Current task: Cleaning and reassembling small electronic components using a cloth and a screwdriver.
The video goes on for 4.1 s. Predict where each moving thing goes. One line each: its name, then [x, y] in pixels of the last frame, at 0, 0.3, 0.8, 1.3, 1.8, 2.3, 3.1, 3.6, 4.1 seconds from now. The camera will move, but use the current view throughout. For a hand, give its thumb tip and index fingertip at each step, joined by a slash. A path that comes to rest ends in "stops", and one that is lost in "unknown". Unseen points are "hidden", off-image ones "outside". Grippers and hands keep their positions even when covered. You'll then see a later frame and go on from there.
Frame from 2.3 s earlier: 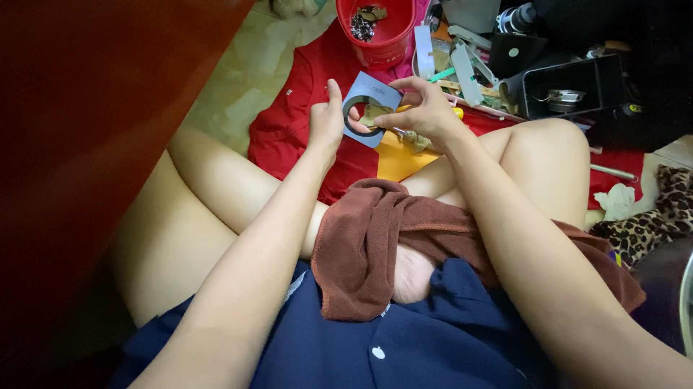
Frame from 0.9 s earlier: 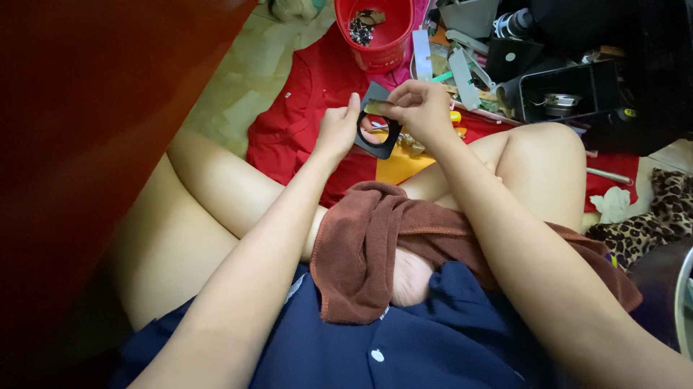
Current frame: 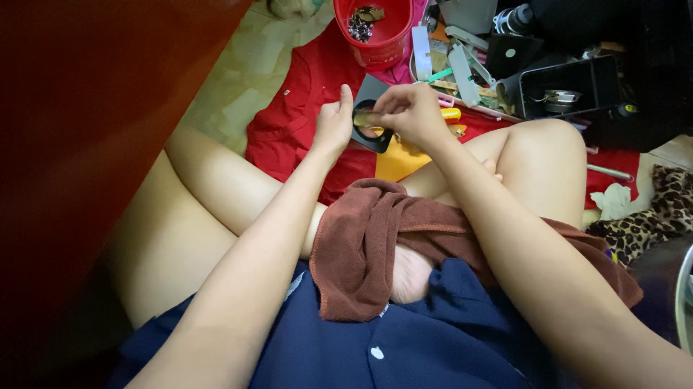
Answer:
small olive cleaning pad: [366, 119] [362, 123] [375, 107] [384, 102] [380, 108] [387, 104] [391, 94] [380, 108] [409, 90]
left hand: [346, 89]/[359, 120] [345, 87]/[359, 118] [359, 92]/[374, 127] [361, 92]/[377, 129] [357, 90]/[374, 126] [359, 83]/[376, 120] [353, 84]/[376, 125] stops
right hand: [372, 124]/[374, 111] [368, 127]/[368, 115] [382, 111]/[385, 101] [394, 110]/[397, 99] [383, 120]/[392, 109] [390, 111]/[397, 104] [392, 98]/[404, 97] [383, 115]/[393, 109] [411, 94]/[421, 94]

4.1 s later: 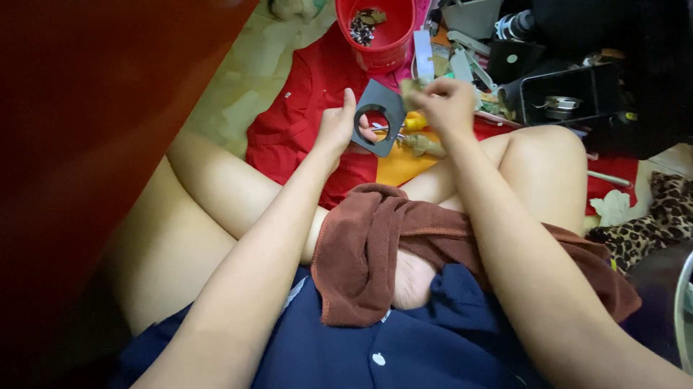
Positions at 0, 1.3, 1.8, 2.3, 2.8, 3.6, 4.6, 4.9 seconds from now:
dark gray plate with round hole: [378, 119] [365, 118] [372, 122] [373, 129] [367, 127] [369, 124] [366, 122] [367, 131]
left hand: [351, 89]/[374, 129] [333, 79]/[366, 121] [342, 86]/[359, 119] [343, 94]/[368, 136] [342, 93]/[361, 123] [341, 93]/[360, 120] [339, 91]/[355, 126] [358, 95]/[371, 129]
right hand: [411, 97]/[420, 97] [381, 108]/[362, 105] [368, 122]/[356, 115] [391, 100]/[383, 94] [372, 113]/[363, 112] [365, 122]/[359, 117] [369, 108]/[363, 107] [376, 102]/[375, 100]

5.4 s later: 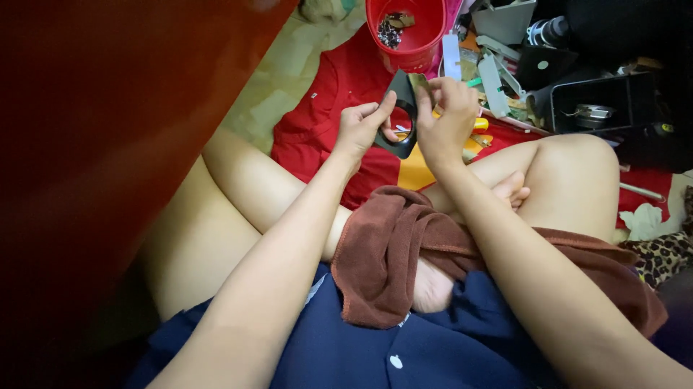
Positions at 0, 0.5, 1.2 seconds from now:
dark gray plate with round hole: [401, 115] [382, 107] [378, 106]
small olive cleaning pad: [418, 84] [391, 110] [400, 119]
left hand: [393, 94]/[387, 126] [365, 95]/[372, 116] [346, 96]/[365, 101]
right hand: [419, 89]/[427, 90] [390, 107]/[405, 99] [402, 118]/[392, 104]

